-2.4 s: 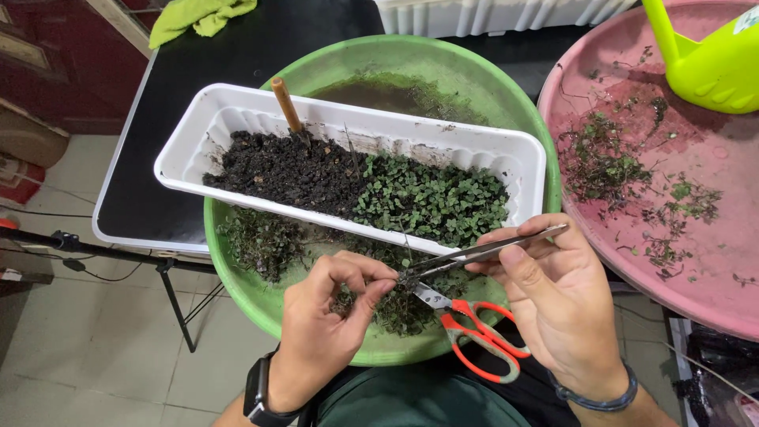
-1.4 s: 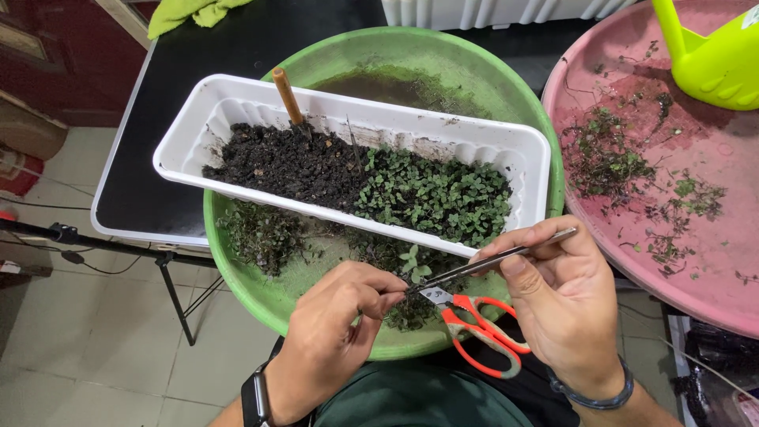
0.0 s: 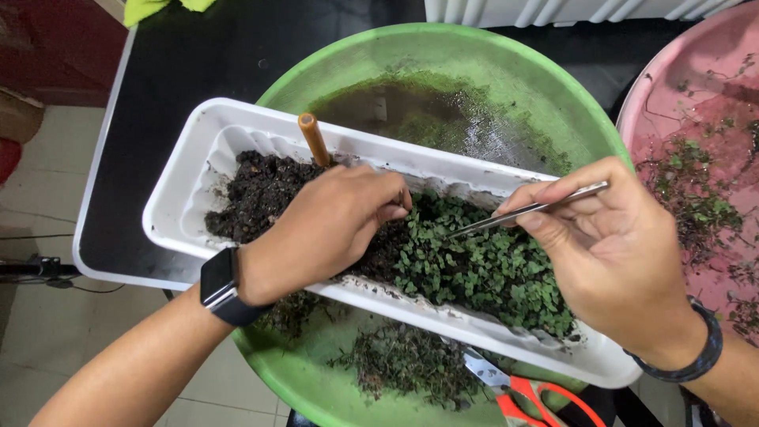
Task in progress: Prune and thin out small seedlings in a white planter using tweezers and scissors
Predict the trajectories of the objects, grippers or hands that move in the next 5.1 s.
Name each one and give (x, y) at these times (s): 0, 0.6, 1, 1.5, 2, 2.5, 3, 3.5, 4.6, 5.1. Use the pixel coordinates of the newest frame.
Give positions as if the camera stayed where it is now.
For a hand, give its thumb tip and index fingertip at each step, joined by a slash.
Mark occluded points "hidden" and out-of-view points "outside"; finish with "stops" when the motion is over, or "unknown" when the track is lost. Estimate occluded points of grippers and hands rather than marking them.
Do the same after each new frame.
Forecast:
long metal tweezers: (530, 209) (463, 200) (439, 212) (431, 213) (428, 212) (424, 212) (432, 214) (430, 217) (438, 192) (435, 199)
green leafy seedling: (436, 241) (405, 215) (400, 215) (406, 213) (400, 227) (401, 209) (399, 218) (400, 217) (399, 207) (403, 216)
left hand: (394, 208)/(397, 213) (379, 197)/(379, 194) (368, 191)/(369, 190) (368, 193)/(371, 193) (365, 190)/(365, 188) (365, 192)/(364, 191) (364, 191)/(363, 191) (367, 196)/(366, 192) (360, 196)/(363, 192) (350, 188)/(358, 189)
right hand: (523, 218)/(548, 205) (454, 208)/(464, 198) (440, 214)/(445, 213) (437, 215)/(434, 218) (442, 222)/(417, 229) (458, 212)/(431, 226) (449, 212)/(439, 219) (437, 214)/(433, 224) (438, 195)/(438, 192) (438, 203)/(430, 197)

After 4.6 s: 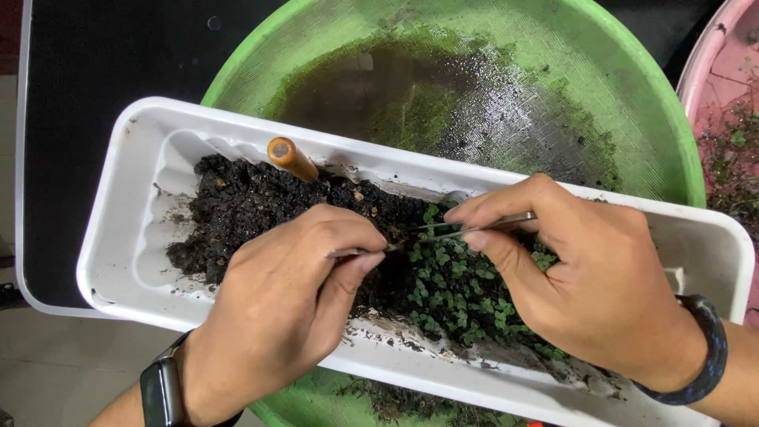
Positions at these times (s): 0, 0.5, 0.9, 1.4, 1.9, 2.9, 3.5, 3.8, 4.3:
long metal tweezers: (474, 227) (466, 225) (477, 223) (488, 250) (486, 246) (492, 251) (489, 251) (487, 252) (498, 255)
slim metal planting tool: (362, 250) (349, 240) (365, 249) (333, 266) (370, 274) (407, 295) (420, 300) (414, 296) (405, 289)
green leafy seedling: (422, 247) (423, 249) (421, 246) (428, 256) (430, 257) (436, 260) (436, 257) (434, 258) (439, 263)
left hand: (374, 255)/(377, 247) (359, 245)/(369, 240) (381, 256)/(377, 246) (353, 266)/(348, 266) (387, 275)/(388, 277) (364, 286)/(423, 300) (356, 308)/(418, 305) (373, 292)/(413, 303) (381, 291)/(415, 293)
right hand: (475, 231)/(474, 226) (470, 231)/(459, 222) (478, 229)/(474, 214) (480, 259)/(477, 245) (483, 256)/(479, 238) (482, 260)/(476, 244) (480, 258)/(476, 244) (479, 259)/(473, 243) (487, 261)/(483, 245)

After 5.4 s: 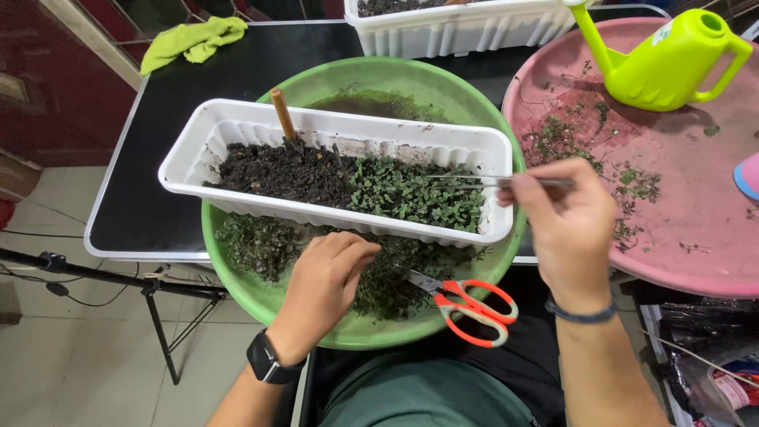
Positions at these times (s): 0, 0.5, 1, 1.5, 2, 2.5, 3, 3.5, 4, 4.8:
long metal tweezers: (498, 181) (599, 223) (538, 239) (533, 241) (517, 237) stops
small dark tangle of seedlings: hidden hidden hidden hidden hidden hidden (400, 275) (397, 276) (380, 280) hidden
left hand: (366, 260)/(376, 248) (365, 268)/(371, 247) (361, 272)/(359, 262) (356, 262)/(350, 259) (383, 252)/(379, 265) (378, 260)/(375, 270) (388, 281)/(385, 276) (381, 286)/(374, 261) (370, 305)/(369, 272) (353, 276)/(358, 274)
right hand: (515, 177)/(528, 177) (636, 223)/(647, 231) (527, 234)/(535, 238) (547, 236)/(556, 233) (315, 416)/(310, 364) (372, 328)/(386, 277) (406, 299)/(404, 273) (413, 290)/(413, 271) (437, 270)/(439, 257) (385, 300)/(382, 269)

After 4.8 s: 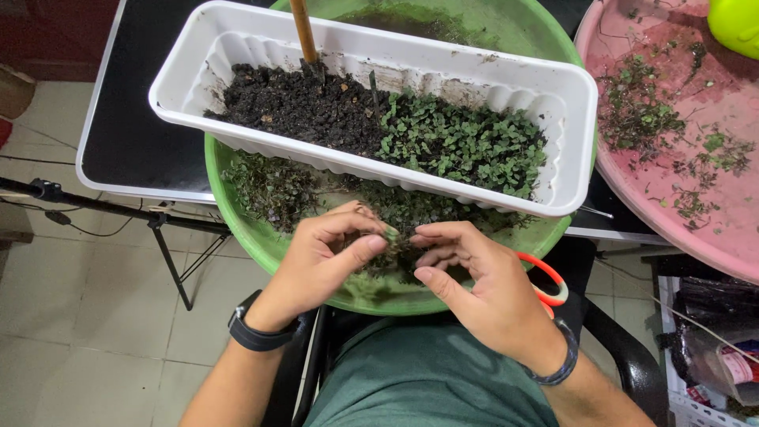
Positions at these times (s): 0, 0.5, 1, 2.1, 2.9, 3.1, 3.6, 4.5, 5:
long metal tweezers: (591, 210) (591, 210) (591, 210) (591, 210) (591, 210) (593, 214) (605, 213) (646, 279) (616, 263)
thin-stemmed seedling with pale leaves: (393, 240) (412, 249) (414, 251) (443, 243) (459, 241) (460, 233) (456, 227) (495, 240) (490, 254)
left hand: (383, 242)/(389, 239) (412, 266)/(403, 260) (410, 262)/(400, 265) (419, 270)/(424, 264) (431, 260)/(427, 264) (436, 260)/(433, 264) (448, 259)/(442, 257) (473, 265)/(474, 258) (475, 273)/(477, 263)
right hand: (419, 273)/(418, 235) (421, 262)/(420, 254) (427, 257)/(428, 263) (451, 243)/(455, 238) (596, 210)/(612, 185) (569, 221)/(584, 192) (612, 202)/(611, 203) (647, 280)/(654, 268) (616, 262)/(621, 251)

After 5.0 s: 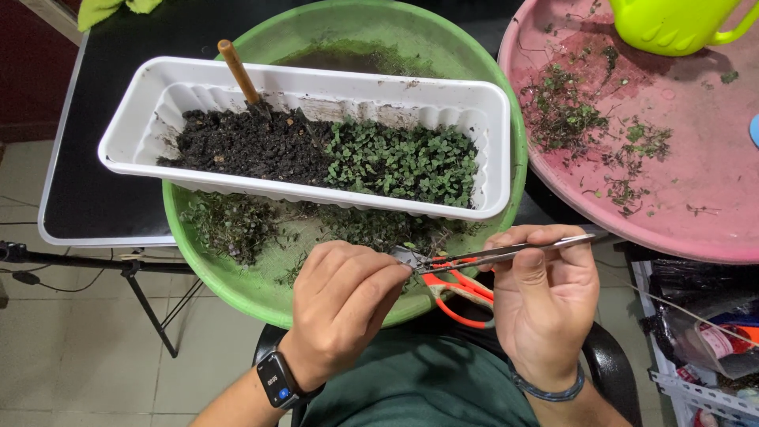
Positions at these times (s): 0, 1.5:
right hand: (528, 253)/(534, 242) (507, 259)/(515, 251)

